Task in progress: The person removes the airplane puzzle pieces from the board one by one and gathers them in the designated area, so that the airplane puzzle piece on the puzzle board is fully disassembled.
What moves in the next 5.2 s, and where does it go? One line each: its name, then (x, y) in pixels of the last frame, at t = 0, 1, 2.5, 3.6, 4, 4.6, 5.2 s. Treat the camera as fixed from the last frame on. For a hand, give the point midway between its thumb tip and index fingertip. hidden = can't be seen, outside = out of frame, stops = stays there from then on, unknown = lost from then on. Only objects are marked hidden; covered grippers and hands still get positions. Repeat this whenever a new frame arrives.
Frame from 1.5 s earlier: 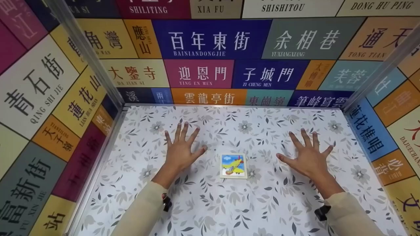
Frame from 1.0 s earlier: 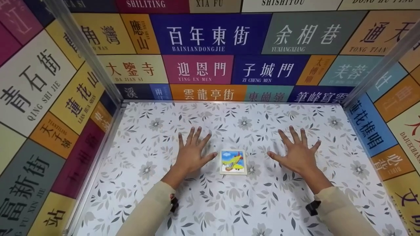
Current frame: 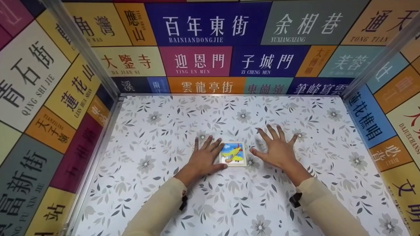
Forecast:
blue cloud corner puzzle piece: (225, 147) (225, 147) (224, 147) (224, 147) (226, 148) (233, 144) (252, 143)
right hand: (259, 136) (238, 144) (228, 144) (228, 142) (229, 145) (235, 142) (255, 140)

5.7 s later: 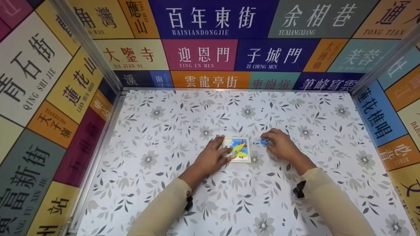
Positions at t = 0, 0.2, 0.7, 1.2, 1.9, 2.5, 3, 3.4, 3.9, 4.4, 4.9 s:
right hand: (268, 138) (269, 138) (268, 137) (268, 137) (251, 137) (238, 139) stops

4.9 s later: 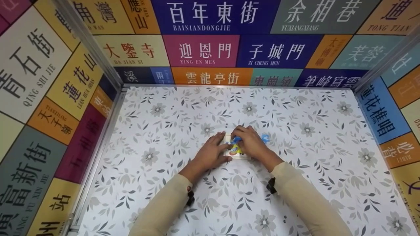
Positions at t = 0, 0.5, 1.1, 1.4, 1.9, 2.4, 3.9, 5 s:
blue sky edge puzzle piece: (237, 139) (237, 139) (239, 139) (244, 139) (261, 138) (274, 138) (277, 139) hidden
right hand: (239, 137) (239, 137) (242, 137) (249, 136) (267, 134) (277, 136) (278, 137) (254, 137)

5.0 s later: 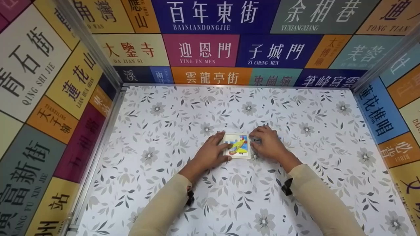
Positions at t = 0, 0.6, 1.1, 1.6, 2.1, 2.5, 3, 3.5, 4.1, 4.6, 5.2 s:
blue and yellow airplane tail puzzle piece: (243, 138) (243, 138) (244, 139) (244, 139) (244, 139) (245, 139) (245, 139) (245, 139) (246, 140) (250, 138) (263, 138)
right hand: (254, 136) (247, 137) (244, 136) (246, 136) (246, 136) (246, 137) (245, 138) (244, 139) (244, 137) (249, 135) (264, 135)

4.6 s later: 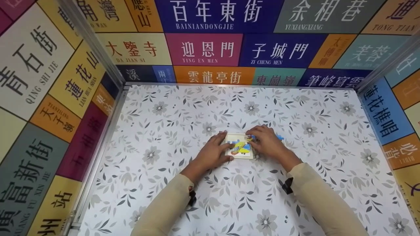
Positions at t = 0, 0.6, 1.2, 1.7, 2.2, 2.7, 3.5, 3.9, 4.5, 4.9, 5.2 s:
blue and yellow airplane tail puzzle piece: (252, 138) (266, 139) (288, 139) stops
right hand: (251, 135) (266, 135) (288, 135) (290, 135) (289, 136) (290, 136) (289, 133) (283, 132) (262, 135) (247, 140) (239, 142)

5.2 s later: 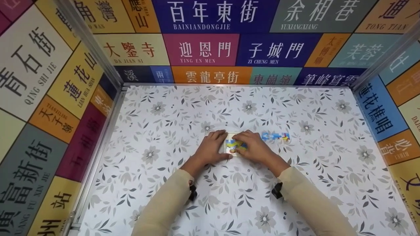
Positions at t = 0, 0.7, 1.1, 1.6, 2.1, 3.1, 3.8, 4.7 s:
blue and yellow airplane wing puzzle piece: (230, 143) (229, 144) (230, 143) (231, 144) (231, 143) (231, 144) (230, 145) (240, 140)

